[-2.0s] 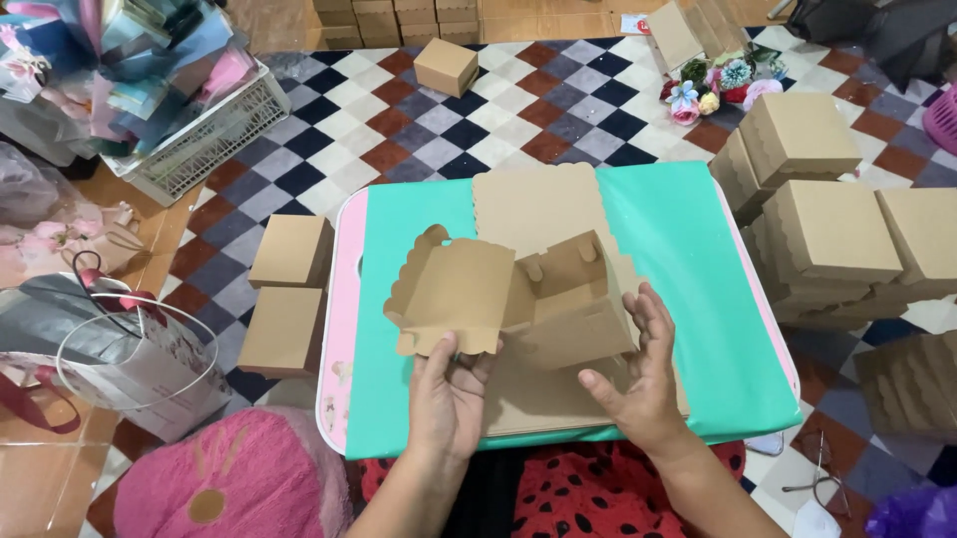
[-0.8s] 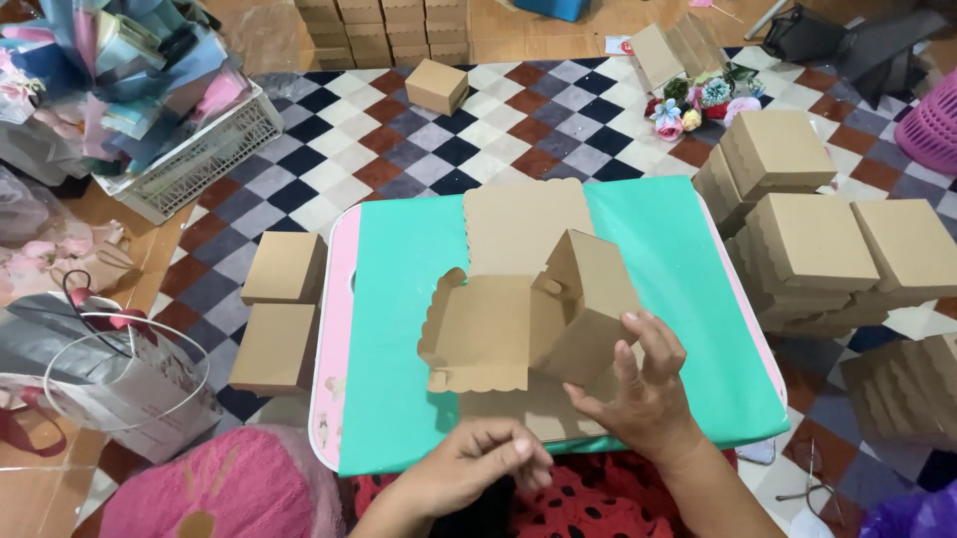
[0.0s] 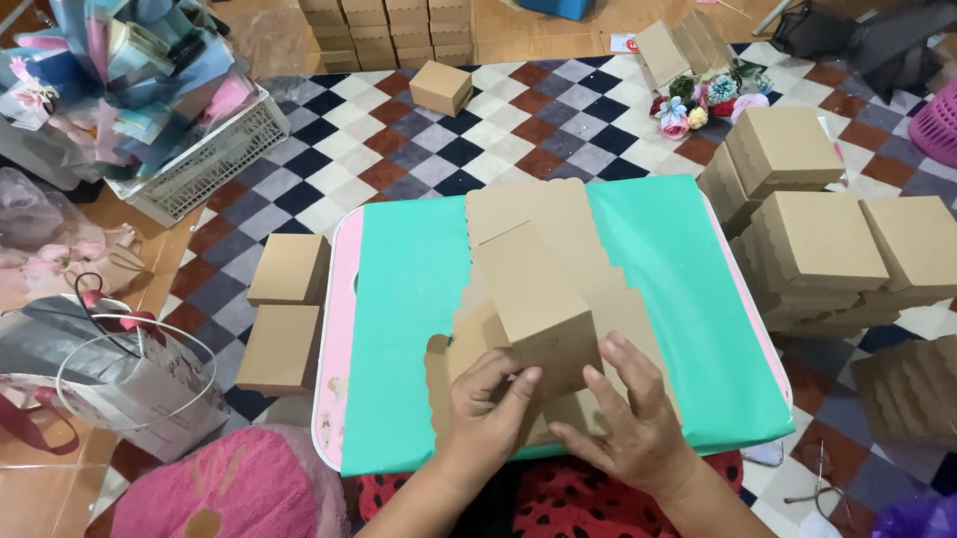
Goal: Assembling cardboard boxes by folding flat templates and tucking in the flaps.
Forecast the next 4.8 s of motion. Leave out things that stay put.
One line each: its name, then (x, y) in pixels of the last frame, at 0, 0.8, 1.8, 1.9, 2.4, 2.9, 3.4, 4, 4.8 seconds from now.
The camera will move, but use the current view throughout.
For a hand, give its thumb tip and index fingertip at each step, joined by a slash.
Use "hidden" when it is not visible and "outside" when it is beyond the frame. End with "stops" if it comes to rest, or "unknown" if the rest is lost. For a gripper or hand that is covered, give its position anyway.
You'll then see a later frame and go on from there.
brown cardboard box template with scalloped lid: (520, 329) (518, 359) (522, 365) (523, 365) (519, 364) (516, 361) (517, 364) (535, 362) (504, 361)
left hand: (534, 369)/(525, 391) (559, 397)/(567, 389) (558, 388)/(555, 398) (566, 391)/(560, 395) (562, 383)/(554, 394) (554, 380)/(540, 399) (564, 383)/(560, 393) (541, 371)/(537, 394) (561, 395)/(564, 391)
right hand: (557, 426)/(589, 372) (573, 393)/(599, 353) (581, 393)/(583, 383) (584, 392)/(585, 382) (581, 386)/(584, 386) (579, 392)/(583, 388) (585, 390)/(587, 387) (596, 389)/(599, 393) (568, 395)/(581, 383)

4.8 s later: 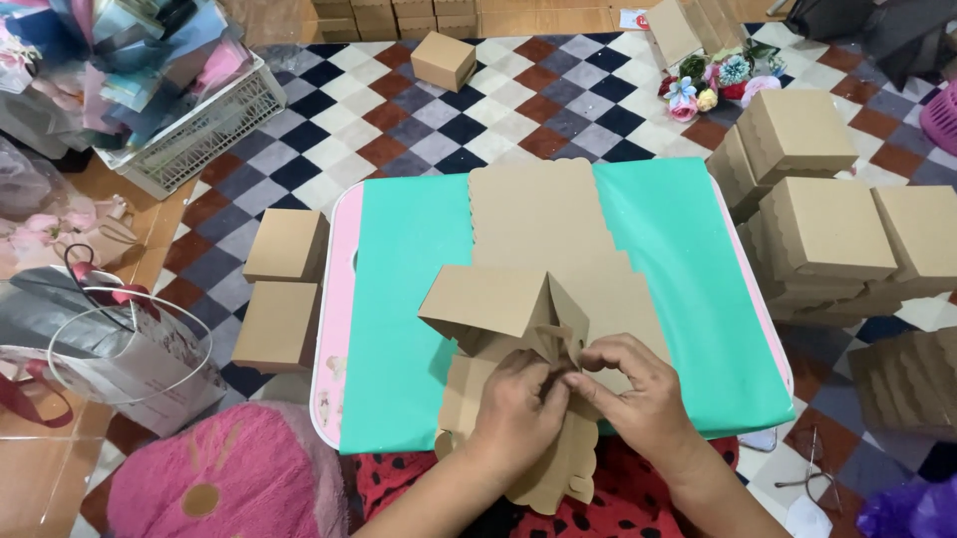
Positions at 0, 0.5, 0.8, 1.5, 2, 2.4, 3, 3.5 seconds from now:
brown cardboard box template with scalloped lid: (505, 341) (502, 342) (501, 341) (499, 340) (506, 336) (548, 354) (548, 348) (486, 272)
left hand: (562, 376)/(566, 372) (564, 370)/(565, 373) (561, 365)/(558, 367) (570, 373)/(563, 359) (573, 383)/(572, 346) (537, 391)/(547, 367) (479, 335)/(492, 331) (522, 323)/(507, 290)
right hand: (570, 375)/(584, 364) (585, 372)/(580, 363) (586, 370)/(585, 371) (584, 370)/(582, 369) (605, 360)/(602, 358) (644, 327)/(640, 319) (645, 325)/(647, 295) (611, 366)/(614, 332)

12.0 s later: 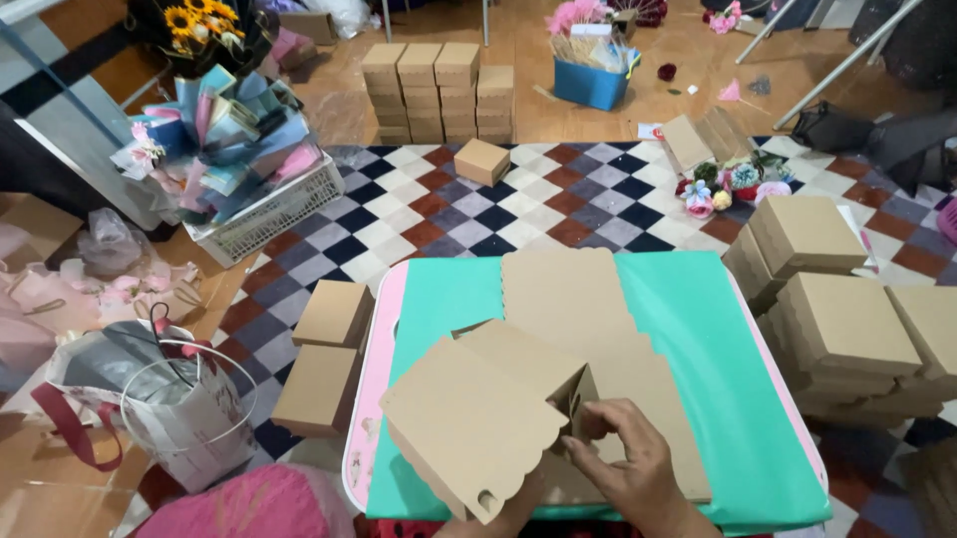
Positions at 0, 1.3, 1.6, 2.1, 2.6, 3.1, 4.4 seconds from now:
brown cardboard box template with scalloped lid: (486, 407) (512, 424) (510, 390) (513, 392) (510, 388) (513, 388) (523, 386)
right hand: (573, 437)/(585, 414) (587, 479)/(603, 389) (593, 434)/(604, 404) (596, 430)/(595, 419) (588, 436)/(588, 421) (588, 438)/(587, 427) (659, 413)/(661, 406)

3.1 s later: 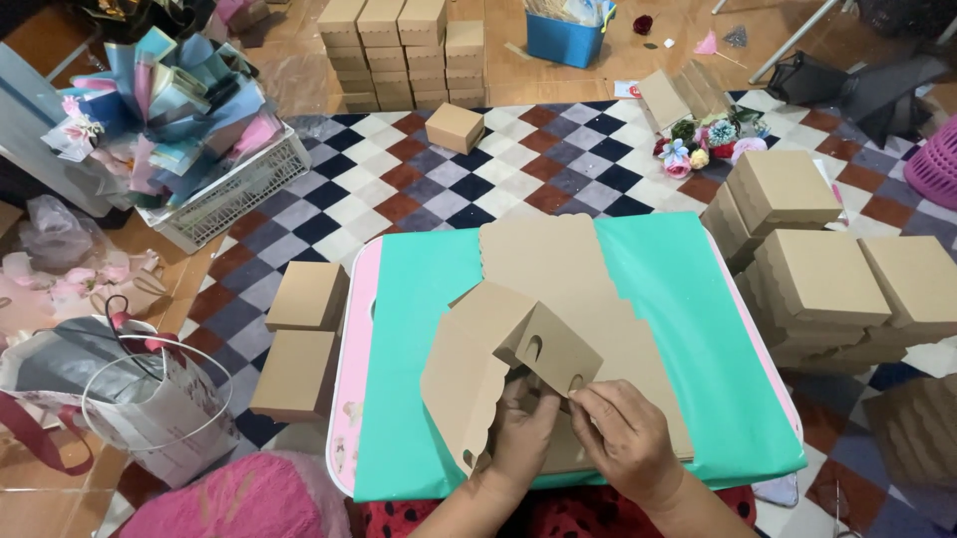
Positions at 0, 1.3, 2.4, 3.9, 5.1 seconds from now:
brown cardboard box template with scalloped lid: (496, 359) (507, 357) (585, 308) (545, 348) (538, 342)
left hand: (556, 379)/(563, 378) (549, 395)/(549, 376) (577, 387)/(589, 360) (466, 410)/(463, 374) (511, 329)/(484, 297)
right hand: (574, 404)/(573, 394) (644, 375)/(646, 368) (629, 396)/(635, 354) (707, 422)/(652, 384) (516, 318)/(553, 278)

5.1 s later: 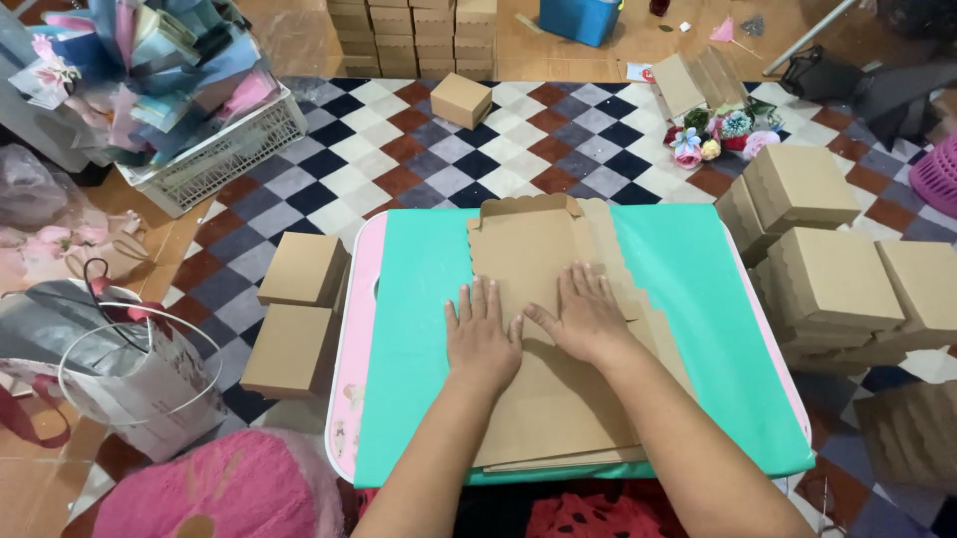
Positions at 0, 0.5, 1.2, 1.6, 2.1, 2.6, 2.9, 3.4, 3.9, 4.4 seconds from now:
brown cardboard box template with scalloped lid: (546, 332) (544, 327) (543, 331) (546, 332) (562, 339) (552, 335) (548, 335) (554, 344) (537, 305) (584, 249)
left hand: (518, 316)/(491, 282) (516, 318)/(490, 284) (517, 318)/(490, 286) (518, 317)/(491, 281) (518, 320)/(492, 286) (518, 319)/(492, 285) (498, 312)/(473, 281) (476, 329)/(445, 294) (539, 377)/(509, 343) (634, 424)/(646, 410)
right hand: (525, 306)/(564, 266) (490, 253)/(527, 205) (461, 256)/(467, 215) (493, 273)/(513, 220) (634, 236)/(832, 130) (553, 358)/(564, 297) (554, 355)/(564, 296) (554, 384)/(547, 325) (583, 485)/(595, 370) (631, 465)/(639, 369)

